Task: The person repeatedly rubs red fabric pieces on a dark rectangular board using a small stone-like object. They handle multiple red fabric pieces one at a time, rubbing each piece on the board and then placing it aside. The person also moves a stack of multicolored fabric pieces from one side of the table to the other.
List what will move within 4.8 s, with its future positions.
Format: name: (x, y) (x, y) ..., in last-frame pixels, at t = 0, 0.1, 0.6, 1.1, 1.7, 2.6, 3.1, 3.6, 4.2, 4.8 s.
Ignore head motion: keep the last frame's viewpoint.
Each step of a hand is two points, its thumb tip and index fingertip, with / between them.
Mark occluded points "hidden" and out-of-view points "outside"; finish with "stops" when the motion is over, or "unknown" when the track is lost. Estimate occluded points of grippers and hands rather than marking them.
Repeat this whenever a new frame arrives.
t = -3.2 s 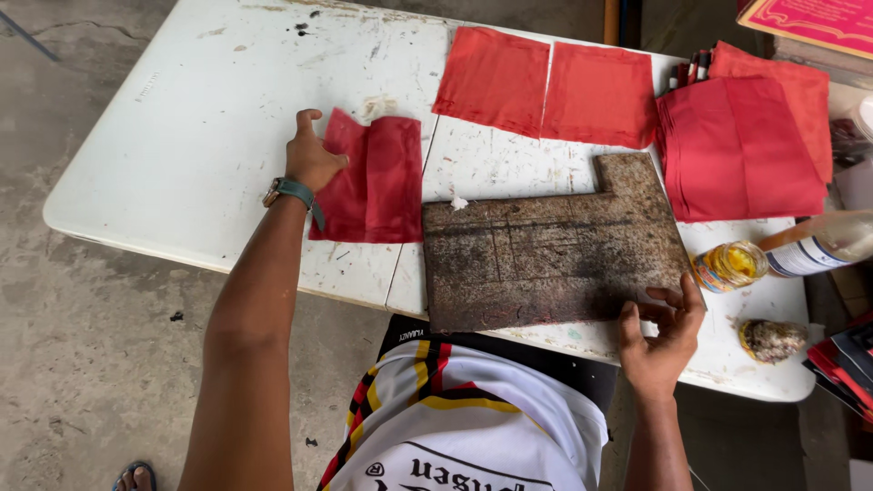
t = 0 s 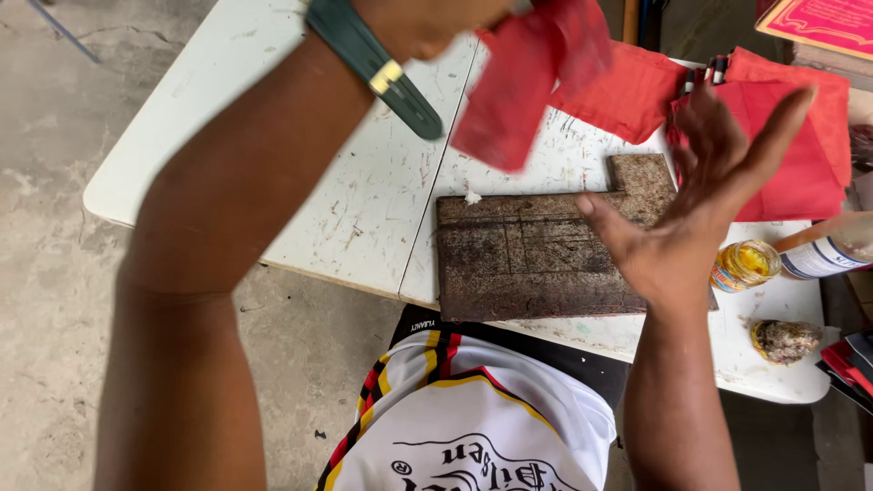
dark red creased fabric piece: (529, 79) (571, 122) (788, 193) (773, 206) (700, 234) (559, 257) stops
orange-red fabric square: (550, 52) (550, 52) (550, 52) (550, 52) (550, 52) (550, 52) (546, 35) (529, 54) (506, 76) (515, 71)
left hand: outside/(588, 20) (630, 26)/(615, 44) outside (747, 285)/(760, 96) (654, 167)/(681, 119) (557, 135)/(554, 118) (530, 87)/(535, 70) (531, 128)/(527, 128) (521, 125)/(515, 93) (534, 115)/(519, 90)
right hand: (588, 204)/(776, 147) (592, 177)/(802, 100) (834, 181)/outside (804, 197)/outside (779, 188)/outside (621, 331)/(618, 262) (598, 375)/(641, 269) (610, 360)/(654, 283) (599, 156)/(637, 109) (584, 146)/(616, 108)

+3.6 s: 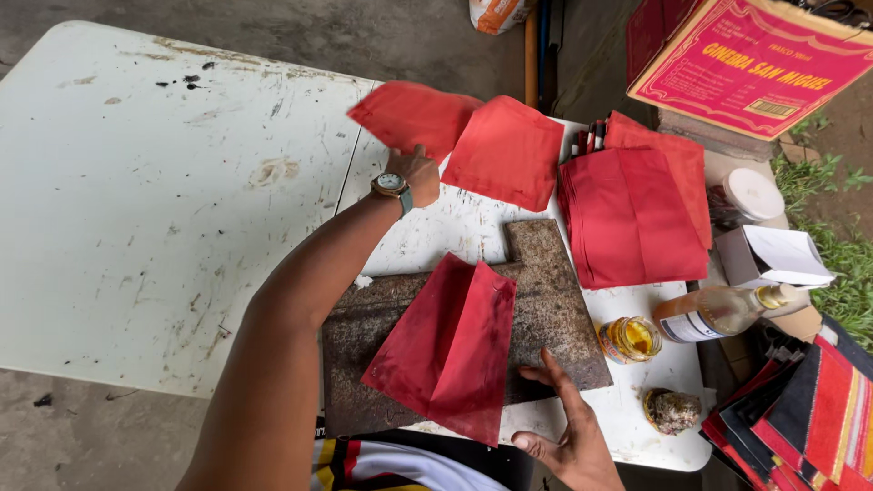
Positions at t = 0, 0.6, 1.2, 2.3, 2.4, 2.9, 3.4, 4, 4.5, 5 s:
dark red creased fabric piece: (449, 346) (449, 346) (449, 346) (447, 340) (445, 336) (253, 255) (227, 247) (224, 251) (219, 253) (205, 200)
orange-red fabric square: (413, 117) (394, 135) (403, 129) (398, 136) stops
left hand: (429, 183)/(426, 181) (417, 181)/(410, 146) (430, 171)/(415, 143) (447, 278)/(437, 268) (436, 260)/(431, 256) (239, 200)/(209, 178) (210, 189)/(200, 196) (216, 198)/(198, 185) (252, 242)/(234, 198) (271, 200)/(278, 196)
right hand: (512, 441)/(549, 352) (489, 225)/(521, 177) (480, 204)/(508, 165) (534, 223)/(577, 180) (538, 238)/(583, 195) (556, 285)/(602, 246) (526, 291)/(565, 248) (508, 251)/(535, 208) (418, 190)/(434, 143) (419, 201)/(437, 154)

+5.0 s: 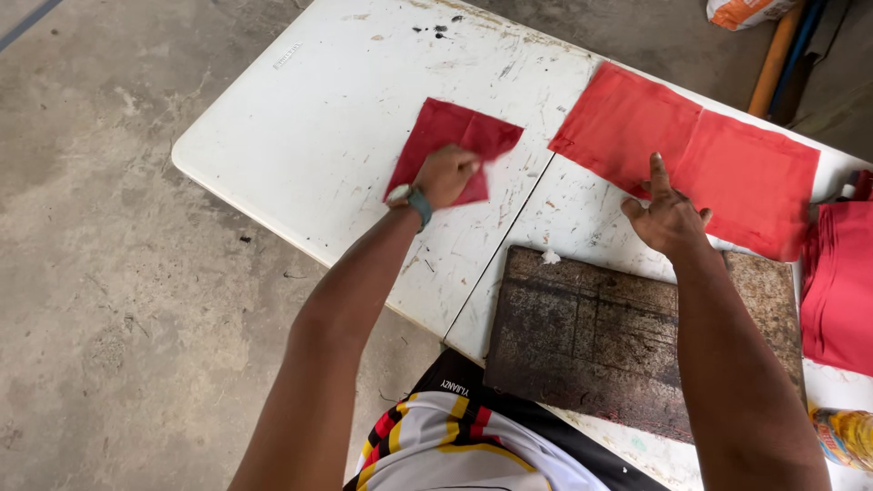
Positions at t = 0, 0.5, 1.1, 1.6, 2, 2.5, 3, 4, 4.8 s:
dark red creased fabric piece: (454, 147) (452, 70) (486, 157) (505, 139) (509, 108) (532, 102) stops
red creased fabric piece: (843, 286) (843, 286) (843, 286) (843, 286) (843, 286) (843, 286) (843, 286) (843, 286) outside
left hand: (482, 160)/(486, 158) (432, 30)/(449, 30) (508, 183)/(499, 151) (509, 168)/(513, 133) (517, 143)/(516, 109) (539, 123)/(528, 82) (540, 119)/(527, 83) (620, 163)/(614, 139) outside/(860, 320)
right hand: (623, 200)/(661, 154) (629, 204)/(665, 154) (626, 208)/(666, 157) (628, 213)/(666, 164) (625, 215)/(661, 168) (629, 216)/(671, 165) (623, 222)/(661, 164) (667, 219)/(745, 164) (743, 457)/(807, 429)

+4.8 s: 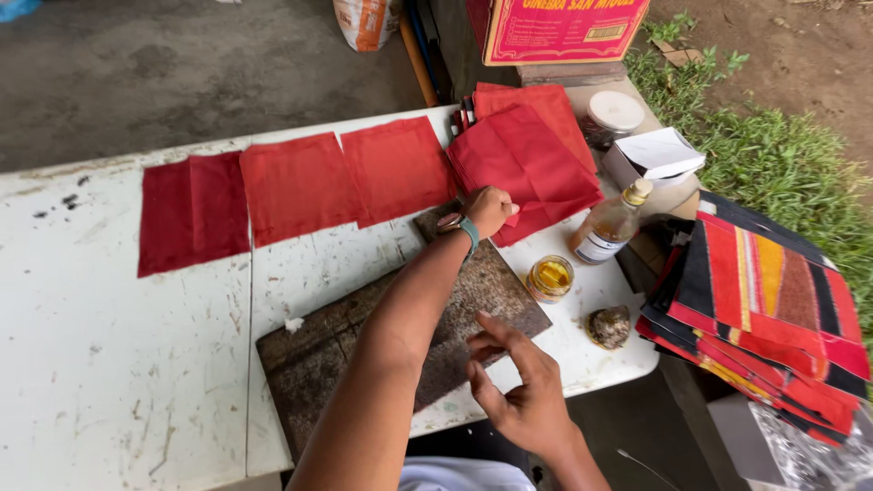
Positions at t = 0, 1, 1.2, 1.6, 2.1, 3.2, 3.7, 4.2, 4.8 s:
red creased fabric piece: (525, 170) (428, 343) (426, 343) (435, 345) (452, 337) (443, 322) (440, 336) (445, 333) (458, 311)
left hand: (526, 202)/(514, 206) (448, 362)/(457, 315) (454, 352)/(454, 294) (443, 315)/(433, 301) (448, 311)/(457, 261) (403, 351)/(440, 283) (396, 349)/(422, 299) (402, 341)/(424, 293) (441, 295)/(453, 253)
right hand: (476, 365)/(484, 316) (556, 287)/(566, 245) (561, 304)/(552, 261) (581, 303)/(551, 269) (597, 317)/(562, 274) (541, 329)/(579, 292) (527, 352)/(526, 313) (437, 425)/(456, 391) (474, 368)/(533, 324)

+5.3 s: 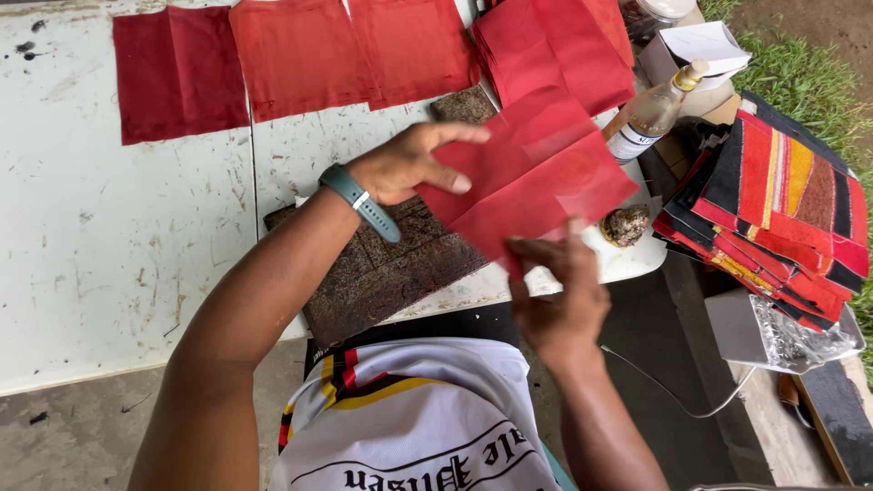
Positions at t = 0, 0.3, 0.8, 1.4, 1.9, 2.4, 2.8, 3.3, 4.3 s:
red creased fabric piece: (525, 175) (464, 217) (446, 223) (443, 230) stops
left hand: (464, 189)/(486, 136) (413, 221)/(441, 177) (391, 229)/(420, 180) (393, 237)/(421, 185) (394, 234)/(420, 184) (393, 232)/(420, 183) (395, 228)/(420, 182) (397, 229)/(420, 182) (399, 221)/(417, 179)
right hand: (517, 263)/(575, 218) (444, 292)/(456, 242) (408, 304)/(415, 252) (539, 305)/(536, 239) (507, 335)/(499, 256) (436, 375)/(435, 289) (494, 332)/(488, 254) (510, 297)/(498, 232) (625, 218)/(591, 176)

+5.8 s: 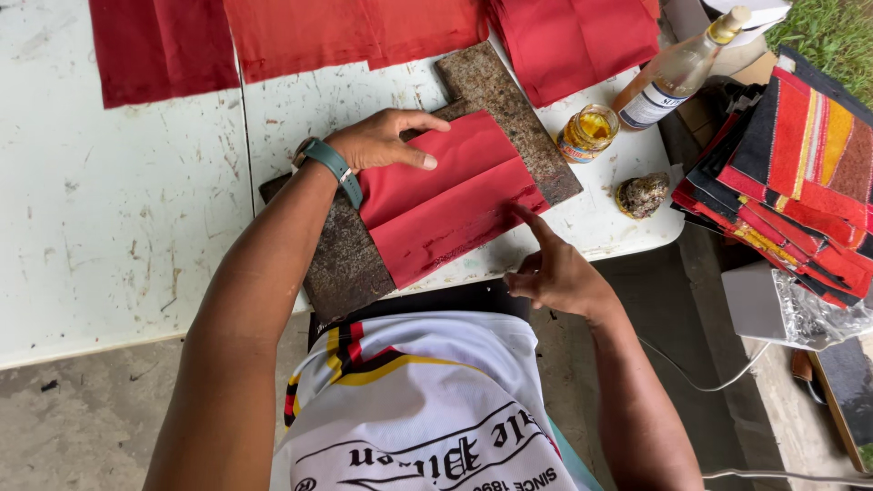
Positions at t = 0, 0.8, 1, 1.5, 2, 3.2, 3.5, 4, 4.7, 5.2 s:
red creased fabric piece: (452, 198) (453, 193) (453, 193) (447, 199) (447, 200) (451, 196) (452, 193) (448, 199) (553, 177) (498, 161)
left hand: (431, 168)/(445, 129) (434, 167)/(447, 129) (434, 170)/(447, 132) (431, 168)/(446, 131) (430, 167)/(446, 130) (431, 165)/(445, 129) (432, 161)/(446, 127) (455, 152)/(471, 122) (512, 223)/(569, 172) (452, 163)/(445, 83)
right hand: (487, 306)/(492, 243) (451, 308)/(418, 259) (456, 304)/(428, 260) (572, 242)/(541, 192) (601, 162)/(603, 133) (464, 327)/(443, 248) (434, 325)/(405, 260) (554, 247)/(545, 190) (622, 173)/(585, 128) (654, 181)/(642, 125)

